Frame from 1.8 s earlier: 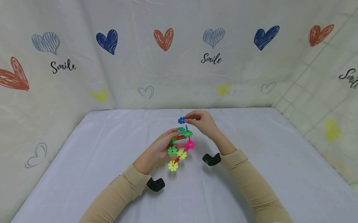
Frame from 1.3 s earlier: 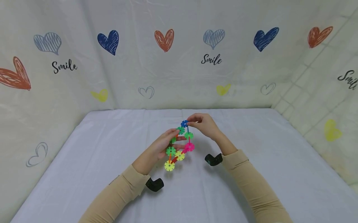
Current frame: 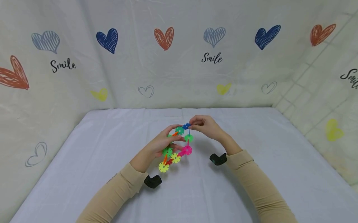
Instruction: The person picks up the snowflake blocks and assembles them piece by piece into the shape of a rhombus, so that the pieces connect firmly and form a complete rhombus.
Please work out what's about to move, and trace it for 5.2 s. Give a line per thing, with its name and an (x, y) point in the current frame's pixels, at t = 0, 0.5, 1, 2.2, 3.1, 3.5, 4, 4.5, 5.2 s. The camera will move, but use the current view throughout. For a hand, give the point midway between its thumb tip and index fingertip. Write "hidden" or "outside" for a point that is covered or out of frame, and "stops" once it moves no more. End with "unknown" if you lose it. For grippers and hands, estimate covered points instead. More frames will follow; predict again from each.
multicolored snowflake block assembly: (176, 148) (177, 151) (177, 151) (177, 152) (177, 151) (166, 139) (151, 133) (154, 135) (161, 136)
blue snowflake block: (187, 126) (186, 129) (185, 128) (185, 131) (182, 129) (166, 119) (148, 116) (151, 117) (157, 117)
left hand: (186, 131) (189, 133) (186, 133) (182, 135) (182, 132) (168, 122) (151, 116) (156, 120) (161, 119)
right hand: (194, 127) (192, 129) (193, 129) (192, 131) (190, 128) (188, 132) (178, 145) (176, 150) (175, 149)

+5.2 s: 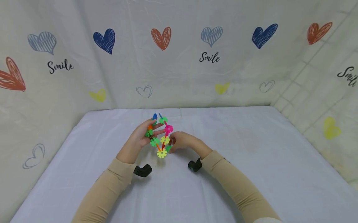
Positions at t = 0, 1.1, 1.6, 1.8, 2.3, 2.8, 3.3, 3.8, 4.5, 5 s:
multicolored snowflake block assembly: (160, 136) (169, 144) (175, 149) (177, 149) (179, 149) (180, 150) (179, 149) (180, 150) (177, 148) (177, 147)
blue snowflake block: (155, 117) (167, 123) (175, 126) (177, 126) (179, 127) (179, 126) (180, 125) (180, 126) (175, 125) (175, 124)
light green snowflake block: (168, 149) (184, 126) (184, 119) (182, 119) (182, 121) (181, 122) (182, 122) (181, 122) (178, 122) (177, 121)
left hand: (159, 119) (172, 127) (180, 129) (182, 129) (184, 129) (186, 130) (186, 128) (185, 128) (182, 128) (181, 128)
right hand: (174, 149) (190, 125) (190, 117) (188, 117) (187, 118) (187, 119) (188, 118) (187, 119) (187, 121) (185, 129)

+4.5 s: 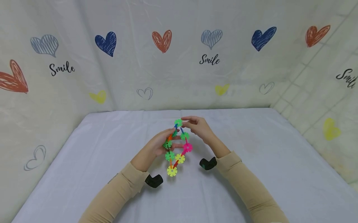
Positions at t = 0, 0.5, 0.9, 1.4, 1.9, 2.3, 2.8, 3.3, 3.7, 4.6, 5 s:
blue snowflake block: (176, 126) (175, 126) (176, 127) (173, 130) (175, 128) (174, 129) (174, 131) (174, 130) (175, 131) (173, 132) (172, 133)
right hand: (187, 122) (185, 131) (186, 130) (184, 131) (184, 130) (184, 131) (183, 131) (184, 131) (183, 132) (181, 132) (180, 133)

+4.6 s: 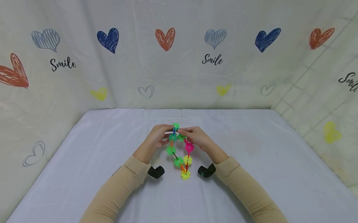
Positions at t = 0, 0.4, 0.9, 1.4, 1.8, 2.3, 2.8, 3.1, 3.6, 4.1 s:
multicolored snowflake block assembly: (180, 151) (179, 153) (178, 153) (180, 149) (183, 146) (181, 145) (178, 142) (177, 138) stops
blue snowflake block: (174, 131) (173, 133) (173, 133) (175, 130) (180, 127) (180, 128) (178, 125) (174, 121) stops
light green snowflake block: (176, 126) (176, 128) (176, 129) (177, 125) (182, 122) (183, 123) (181, 121) (176, 118) (176, 120) (175, 121)
left hand: (180, 127) (179, 128) (179, 129) (180, 128) (180, 140) (177, 140) (174, 137) (172, 135) stops
right hand: (182, 132) (181, 133) (180, 133) (184, 130) (188, 127) (189, 127) (189, 129) stops

